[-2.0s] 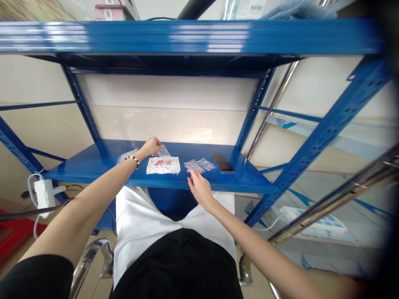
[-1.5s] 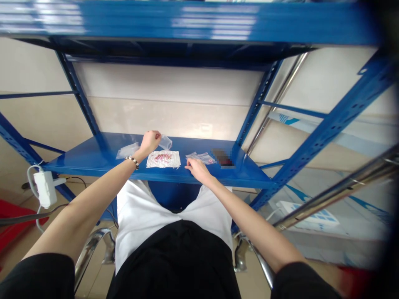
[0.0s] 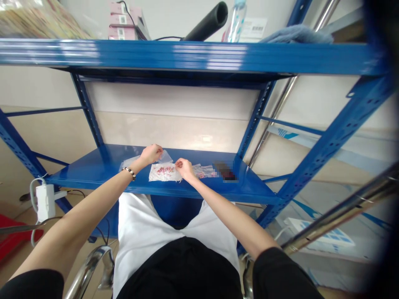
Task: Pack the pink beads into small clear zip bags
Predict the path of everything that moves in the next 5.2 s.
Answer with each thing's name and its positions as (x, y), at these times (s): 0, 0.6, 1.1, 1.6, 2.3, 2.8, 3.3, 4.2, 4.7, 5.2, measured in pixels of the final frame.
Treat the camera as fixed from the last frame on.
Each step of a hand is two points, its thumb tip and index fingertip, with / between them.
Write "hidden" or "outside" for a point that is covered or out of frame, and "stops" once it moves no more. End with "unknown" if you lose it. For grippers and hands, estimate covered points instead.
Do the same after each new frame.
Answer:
small clear zip bag: (165, 156) (130, 159) hidden hidden hidden hidden hidden hidden hidden hidden
small clear zip bag: (198, 169) (196, 169) (194, 169) (179, 180) (175, 222) (181, 221) (181, 220) (177, 215) (178, 214) (177, 218)
left hand: (162, 153)/(163, 156) (127, 162)/(122, 155) (130, 166)/(134, 163) (159, 180)/(168, 178) (179, 212)/(176, 209) (177, 205)/(174, 203) (185, 212)/(183, 219) (171, 210)/(170, 214) (171, 212)/(170, 215) (171, 213)/(168, 216)
right hand: (176, 167)/(176, 166) (190, 166)/(187, 164) (198, 171)/(198, 173) (187, 190)/(183, 190) (182, 210)/(181, 212) (183, 209)/(182, 212) (182, 212)/(181, 214) (184, 213)/(186, 215) (185, 215)/(189, 216) (182, 215)/(186, 217)

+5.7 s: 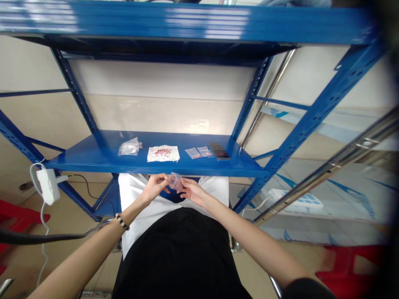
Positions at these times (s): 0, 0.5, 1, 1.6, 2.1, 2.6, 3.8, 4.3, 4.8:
small clear zip bag: (176, 182) (191, 148) (170, 142) (166, 142) (166, 141) (167, 141) (139, 136) (127, 135) (132, 141)
left hand: (172, 178)/(171, 185) (160, 169)/(166, 180) (167, 176)/(171, 187) (167, 176)/(171, 187) (161, 170)/(165, 168) (158, 169)/(161, 160) (157, 174)/(159, 162) stops
right hand: (180, 180)/(178, 180) (195, 151)/(193, 150) (174, 140)/(174, 141) (166, 137)/(167, 140) (168, 136)/(168, 138) (167, 137)/(167, 138) (145, 141)/(150, 132) (127, 139)/(130, 136) (122, 148)/(118, 143)

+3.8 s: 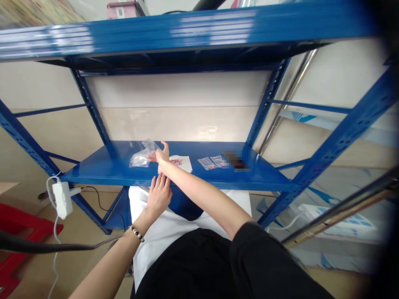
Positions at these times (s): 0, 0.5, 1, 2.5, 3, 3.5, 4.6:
small clear zip bag: (150, 148) (138, 147) (143, 154) (179, 149) (178, 149) (179, 149) (194, 151)
left hand: (169, 189)/(171, 176) (170, 189)/(169, 175) (169, 188)/(170, 174) (175, 186)/(172, 166) (176, 150)/(175, 146) (176, 148)/(176, 149) (172, 168)/(173, 158)
right hand: (156, 153)/(161, 143) (138, 152)/(141, 149) (133, 162)/(129, 156) (181, 153)/(183, 149) (180, 155)/(181, 152) (183, 152)/(182, 150) (191, 146)/(191, 149)

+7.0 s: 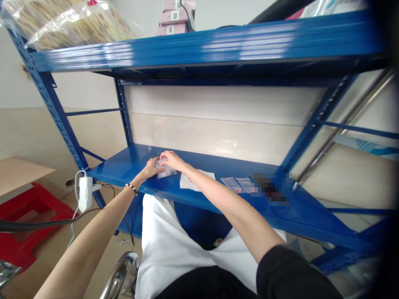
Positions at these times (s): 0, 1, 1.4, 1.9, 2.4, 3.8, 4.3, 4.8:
small clear zip bag: (231, 184) (229, 184) (233, 184) (226, 221) (220, 236) (215, 195) (223, 196) (225, 239)
white tissue with pink beads: (196, 180) (196, 180) (196, 180) (196, 180) (196, 180) (202, 180) (211, 179) (212, 181)
left hand: (165, 170)/(162, 160) (201, 192)/(205, 177) (217, 229)/(221, 206) (220, 226)/(227, 230) (216, 225)/(212, 226) (196, 191)/(195, 184) (205, 190)/(203, 181) (226, 238)/(220, 245)
right hand: (161, 164)/(160, 160) (231, 186)/(234, 187) (235, 186)/(233, 187) (224, 232)/(217, 230) (225, 223)/(223, 228) (222, 185)/(222, 189) (229, 183)/(230, 187) (220, 227)/(218, 231)

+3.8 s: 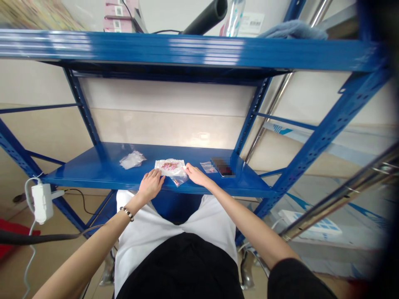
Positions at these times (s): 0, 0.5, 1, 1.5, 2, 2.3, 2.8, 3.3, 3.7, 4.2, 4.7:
small clear zip bag: (179, 177) (186, 177) (181, 205) (182, 202) (180, 207) (180, 204) (176, 192) (184, 168) (184, 155) (177, 152) (177, 153)
white tissue with pink beads: (170, 167) (178, 165) stops
left hand: (164, 177)/(164, 172) (173, 175)/(171, 168) (185, 207)/(182, 213) (184, 205)/(182, 208) (182, 207)/(181, 214) (178, 203)/(176, 211) (173, 191)/(176, 197) (167, 186)/(172, 190) (172, 190)/(174, 191) (175, 191)/(175, 191) (177, 193)/(177, 192)
right hand: (186, 168)/(187, 172) (192, 166)/(193, 170) (181, 200)/(181, 204) (182, 199)/(181, 203) (179, 202)/(181, 206) (180, 199)/(183, 205) (183, 192)/(180, 193) (193, 168)/(192, 171) (186, 151)/(188, 153) (177, 149)/(179, 149) (177, 150)/(176, 150)

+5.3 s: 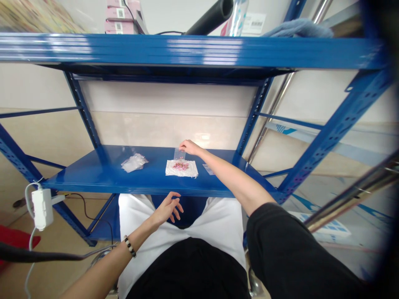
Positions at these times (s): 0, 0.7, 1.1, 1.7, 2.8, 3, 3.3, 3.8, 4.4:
small clear zip bag: (180, 154) (183, 144) (163, 168) (132, 158) hidden hidden hidden hidden hidden
small clear zip bag: (208, 169) (208, 169) (208, 169) (208, 169) (207, 171) (205, 177) (191, 208) (192, 222) (182, 220)
left hand: (181, 197)/(180, 196) (179, 195)/(180, 193) (161, 170)/(164, 169) (133, 159)/(131, 154) (181, 201)/(188, 201) (179, 212)/(185, 209) (181, 204)/(184, 197) (190, 218)/(188, 222) (184, 216)/(184, 218)
right hand: (181, 149)/(181, 153) (188, 140)/(185, 142) (170, 171)/(175, 170) (185, 179)/(184, 171) (212, 181)/(203, 178) (211, 183)/(207, 183) (201, 209)/(199, 202) (199, 217)/(194, 212) (185, 218)/(185, 220)

